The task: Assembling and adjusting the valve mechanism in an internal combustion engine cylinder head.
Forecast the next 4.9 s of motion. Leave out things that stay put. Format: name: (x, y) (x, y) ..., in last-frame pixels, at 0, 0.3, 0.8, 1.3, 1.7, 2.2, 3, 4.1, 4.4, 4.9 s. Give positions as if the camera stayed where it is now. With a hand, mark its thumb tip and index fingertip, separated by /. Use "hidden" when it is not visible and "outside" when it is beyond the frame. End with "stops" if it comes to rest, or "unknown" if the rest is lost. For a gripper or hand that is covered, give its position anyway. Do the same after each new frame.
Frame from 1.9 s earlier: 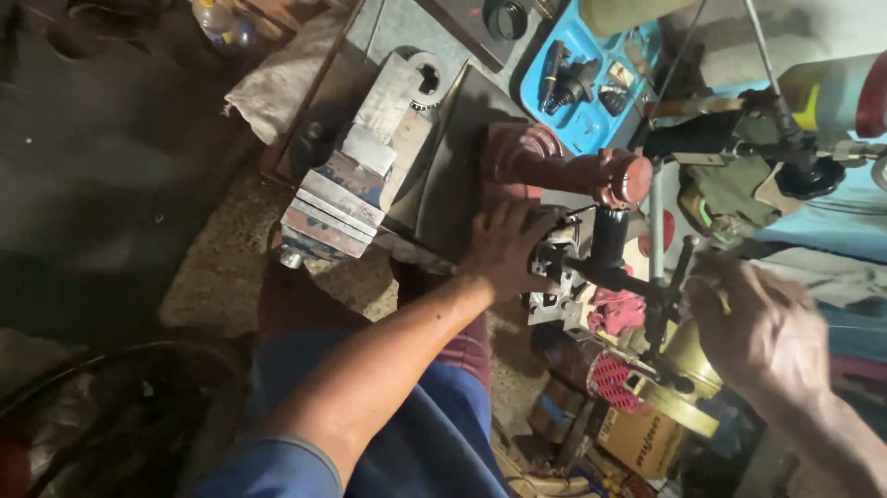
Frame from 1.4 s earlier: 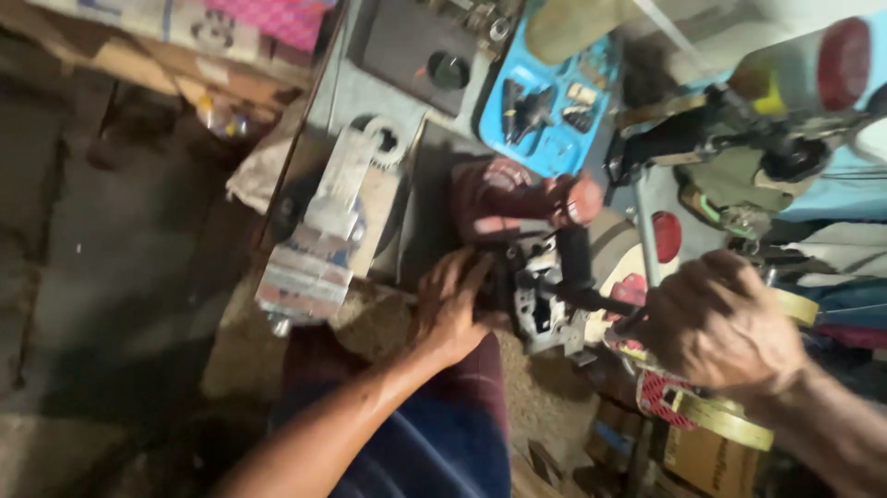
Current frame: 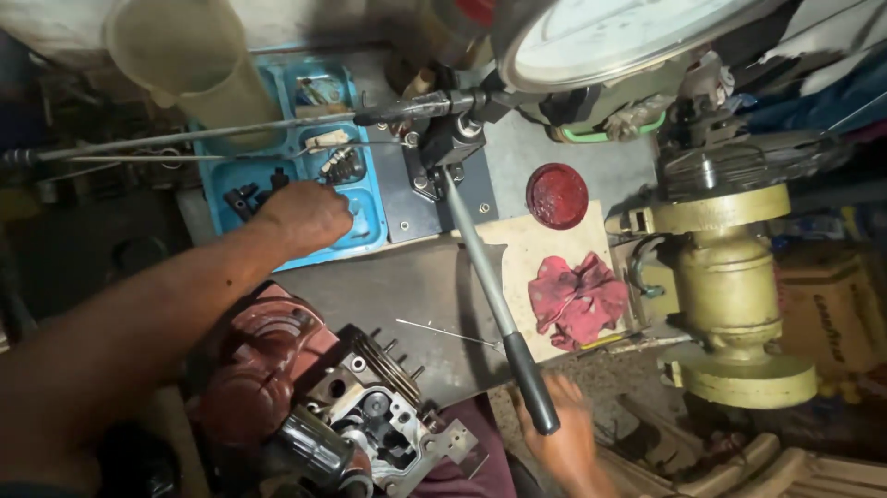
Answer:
thin metal rod tool with eyelet end: (446, 332) (446, 332) (459, 354) (521, 338) (570, 325) (575, 255) (728, 422) (608, 271) (603, 269) (611, 273)
small metal valve collets: hidden hidden hidden hidden (311, 217) outside outside outside outside outside
left hand: (328, 228)/(322, 228) (328, 226)/(330, 222) (326, 230)/(321, 226) (336, 212)/(338, 210) (303, 211)/(310, 212) outside outside/(613, 486) outside outside outside
right hand: (518, 395)/(528, 389) (467, 338)/(461, 339) (490, 374)/(485, 362) (534, 407)/(536, 404) (575, 328)/(577, 310) (584, 252)/(567, 243) (705, 379)/(677, 365) (599, 265)/(584, 253) (597, 261)/(582, 252) (606, 264)/(593, 252)

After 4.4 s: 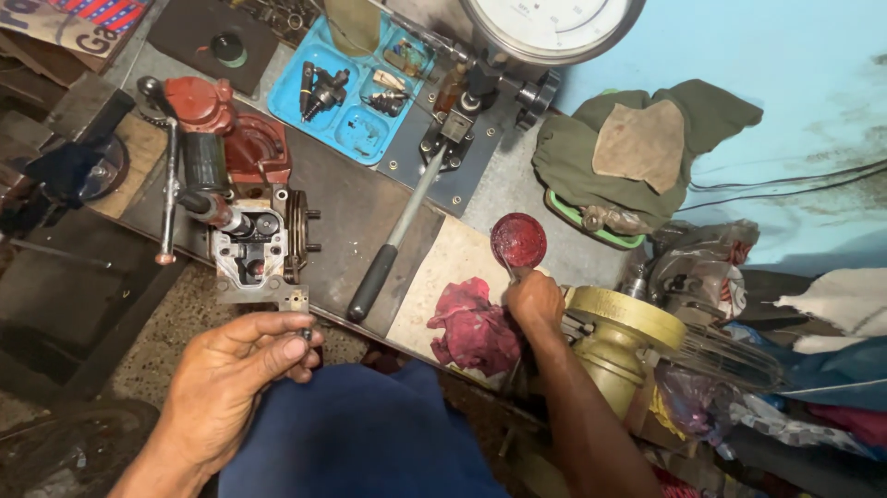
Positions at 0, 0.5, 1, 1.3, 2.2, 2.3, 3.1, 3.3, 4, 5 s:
thin metal rod tool with eyelet end: (510, 271) (512, 273) (495, 271) (419, 353) (388, 363) (387, 363) (416, 359) (430, 352) (416, 282) (338, 279)
small metal valve collets: (306, 335) (317, 335) (342, 336) (348, 343) (326, 353) (323, 354) (315, 360) (312, 356) (276, 380) (244, 369)
left hand: (296, 346)/(308, 325) (307, 348)/(318, 326) (324, 349)/(336, 324) (339, 359)/(350, 332) (325, 374)/(328, 343) (324, 374)/(325, 344) (314, 378)/(313, 355) (310, 376)/(310, 348) (277, 397)/(274, 374) (240, 381)/(240, 364)
right hand: (517, 282)/(513, 272) (521, 284)/(519, 273) (508, 299)/(500, 283) (443, 376)/(432, 356) (423, 392)/(405, 369) (425, 391)/(405, 369) (447, 389)/(430, 362) (455, 383)/(440, 365) (425, 295)/(418, 288) (314, 358)/(312, 342)

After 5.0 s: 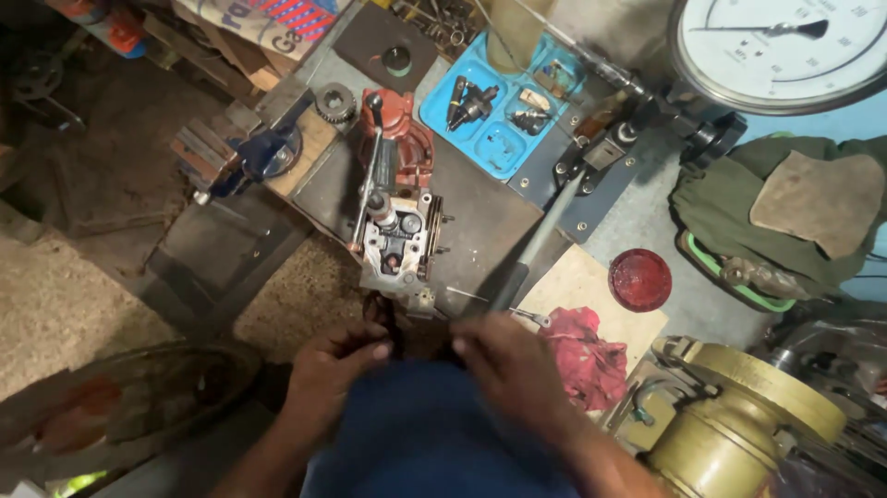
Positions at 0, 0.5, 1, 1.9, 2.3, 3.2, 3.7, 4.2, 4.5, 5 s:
red valve spring compressor with T-handle: (391, 141) (375, 144) (358, 105) stops
finned metal cylinder head: (401, 243) (392, 243) (368, 217) stops
thin metal rod tool with eyelet end: (485, 300) (485, 300) (485, 300) (485, 300) (485, 300) (485, 300) (485, 300) (434, 339) (396, 367) (265, 263)
small metal valve collets: (387, 342) (287, 269) (223, 206) (64, 310) outside (189, 238) (298, 198) (333, 188) (337, 191) (344, 197)
left hand: (383, 351)/(382, 337) (280, 276)/(285, 265) (210, 209)/(224, 202) (48, 299)/(80, 295) outside/(7, 257) (169, 234)/(193, 236) (292, 195)/(303, 190) (329, 184)/(336, 179) (331, 187)/(341, 180) (335, 191)/(340, 192)
right hand: (459, 346)/(457, 331) (406, 151)/(413, 137) (437, 145)/(443, 148) (46, 309)/(69, 326) outside (138, 287)/(145, 299) (428, 312)/(452, 302) (459, 314)/(460, 313) (382, 374)/(379, 371) (202, 318)/(215, 308)

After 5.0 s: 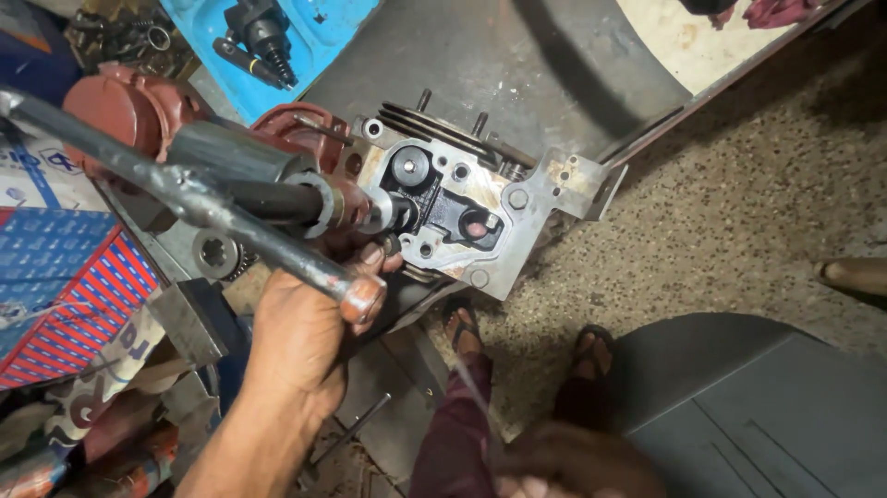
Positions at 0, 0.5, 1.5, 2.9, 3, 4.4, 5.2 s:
thin metal rod tool with eyelet end: (478, 401) (484, 426) (495, 347) (504, 336) (502, 336) (494, 331) (494, 331)
left hand: (376, 260)/(382, 253) (370, 265)/(372, 245) (370, 258)/(376, 260) (381, 258)/(376, 249) (380, 258)/(376, 248) (371, 258)/(369, 244) (370, 251)/(364, 233)
right hand: outside/(537, 496) outside/(515, 481) (466, 330)/(464, 294) (464, 310)/(461, 288) (462, 310)/(459, 287) (459, 305)/(458, 281) (454, 304)/(456, 280)

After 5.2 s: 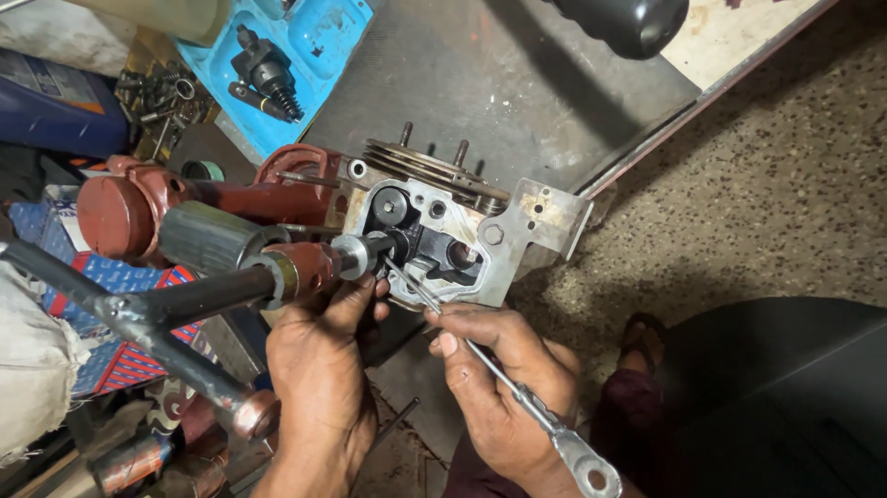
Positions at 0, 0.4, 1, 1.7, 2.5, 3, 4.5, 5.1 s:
red valve spring compressor with T-handle: (201, 225) (201, 225) (201, 225) (172, 271) (223, 284) (256, 228) stops
thin metal rod tool with eyelet end: (492, 367) (491, 368) (486, 367) (508, 349) (505, 367) (505, 373) (515, 377) (511, 388)
left hand: (368, 282)/(362, 263) (347, 302)/(350, 295) (341, 272)/(348, 278) (266, 302)/(39, 223) (221, 308)/(210, 188) (361, 370)/(346, 309) (424, 342)/(390, 278) (438, 341)/(388, 279)
right hand: (448, 341)/(449, 316) (449, 342)/(450, 316) (441, 333)/(444, 311) (462, 324)/(461, 303) (458, 330)/(457, 312) (457, 333)/(459, 316) (463, 345)/(460, 325) (457, 355)/(456, 337)

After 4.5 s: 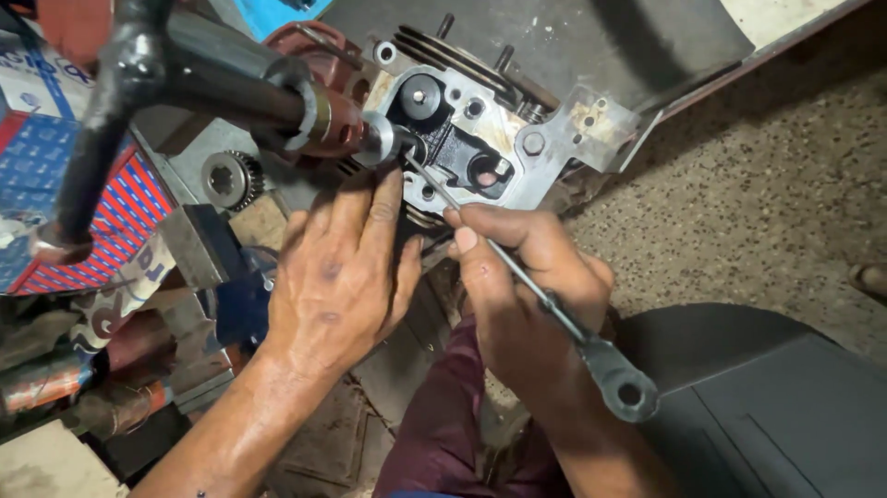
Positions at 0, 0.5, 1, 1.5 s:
thin metal rod tool with eyelet end: (520, 273) (517, 280) (573, 303) hidden
left hand: (416, 246)/(394, 168) (430, 249)/(391, 169) (420, 275)/(371, 192) (363, 317)/(391, 262)
right hand: (473, 234)/(471, 215) (465, 242)/(466, 225) (513, 262)/(512, 243) (462, 373)/(459, 321)

